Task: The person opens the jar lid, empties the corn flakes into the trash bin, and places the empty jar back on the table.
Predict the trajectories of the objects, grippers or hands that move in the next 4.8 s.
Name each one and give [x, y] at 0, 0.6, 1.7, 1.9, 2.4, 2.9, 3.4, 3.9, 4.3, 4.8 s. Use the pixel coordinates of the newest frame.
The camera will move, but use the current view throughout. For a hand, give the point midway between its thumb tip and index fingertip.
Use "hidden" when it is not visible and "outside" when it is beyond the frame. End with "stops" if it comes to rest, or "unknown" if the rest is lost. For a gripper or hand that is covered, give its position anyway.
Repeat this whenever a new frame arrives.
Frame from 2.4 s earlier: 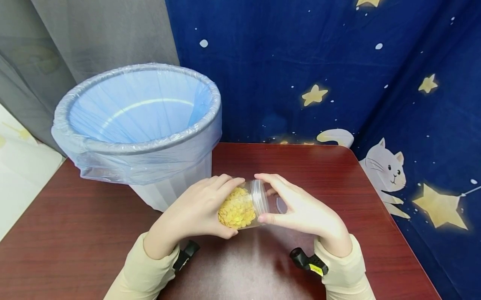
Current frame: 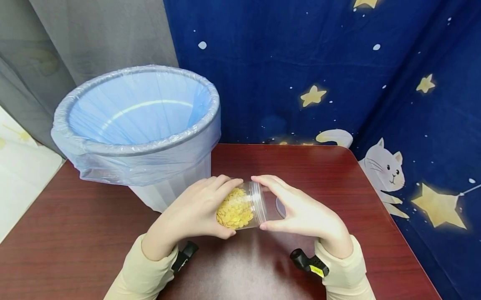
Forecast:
clear plastic corn flake jar: [238, 207] [238, 206] [238, 207] [238, 207] [238, 209] [238, 206] [239, 203] [238, 198] [232, 191] [221, 186]
round clear plastic lid: [259, 203] [259, 204] [260, 201] [260, 201] [263, 201] [270, 195] [276, 195] [284, 196] [283, 204] [285, 220]
left hand: [233, 207] [234, 207] [233, 207] [232, 208] [233, 210] [232, 207] [232, 205] [230, 200] [224, 194] [213, 190]
right hand: [252, 202] [252, 205] [256, 205] [257, 205] [260, 206] [267, 198] [267, 197] [273, 199] [275, 206] [279, 222]

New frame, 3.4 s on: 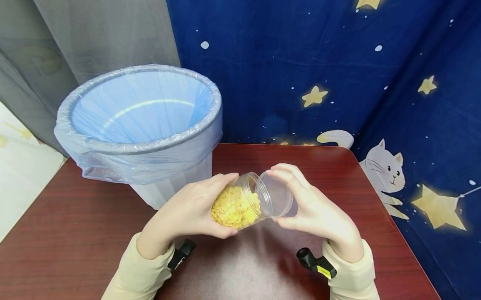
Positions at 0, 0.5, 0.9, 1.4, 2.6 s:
clear plastic corn flake jar: [240, 203] [239, 198] [234, 190] [222, 186] [173, 179]
round clear plastic lid: [277, 195] [285, 196] [283, 204] [285, 220] [291, 242]
left hand: [233, 205] [231, 200] [225, 194] [214, 190] [163, 188]
right hand: [268, 197] [274, 199] [275, 206] [280, 221] [286, 242]

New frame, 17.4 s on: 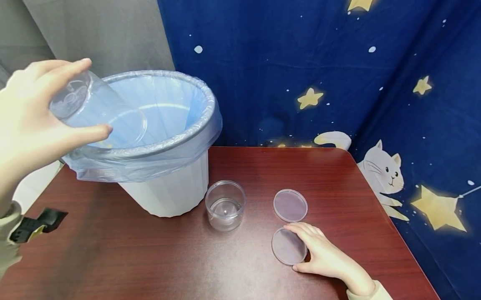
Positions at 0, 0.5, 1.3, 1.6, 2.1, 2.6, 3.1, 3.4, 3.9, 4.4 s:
clear plastic corn flake jar: [99, 108] [103, 110] [98, 100] [108, 103] [117, 110] [112, 104] [109, 103] [113, 106] [112, 109] [105, 103]
left hand: [91, 99] [100, 97] [90, 81] [103, 85] [119, 96] [108, 84] [103, 81] [106, 86] [109, 95] [100, 87]

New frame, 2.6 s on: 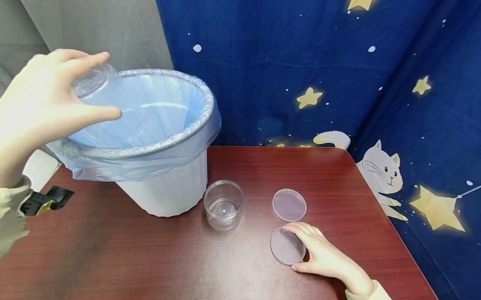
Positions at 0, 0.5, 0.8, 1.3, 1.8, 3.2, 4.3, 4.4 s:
clear plastic corn flake jar: [109, 103] [107, 101] [110, 105] [110, 108] [102, 102] [109, 105] [107, 96] [105, 93]
left hand: [105, 83] [100, 80] [103, 85] [107, 93] [97, 85] [102, 85] [84, 77] [82, 78]

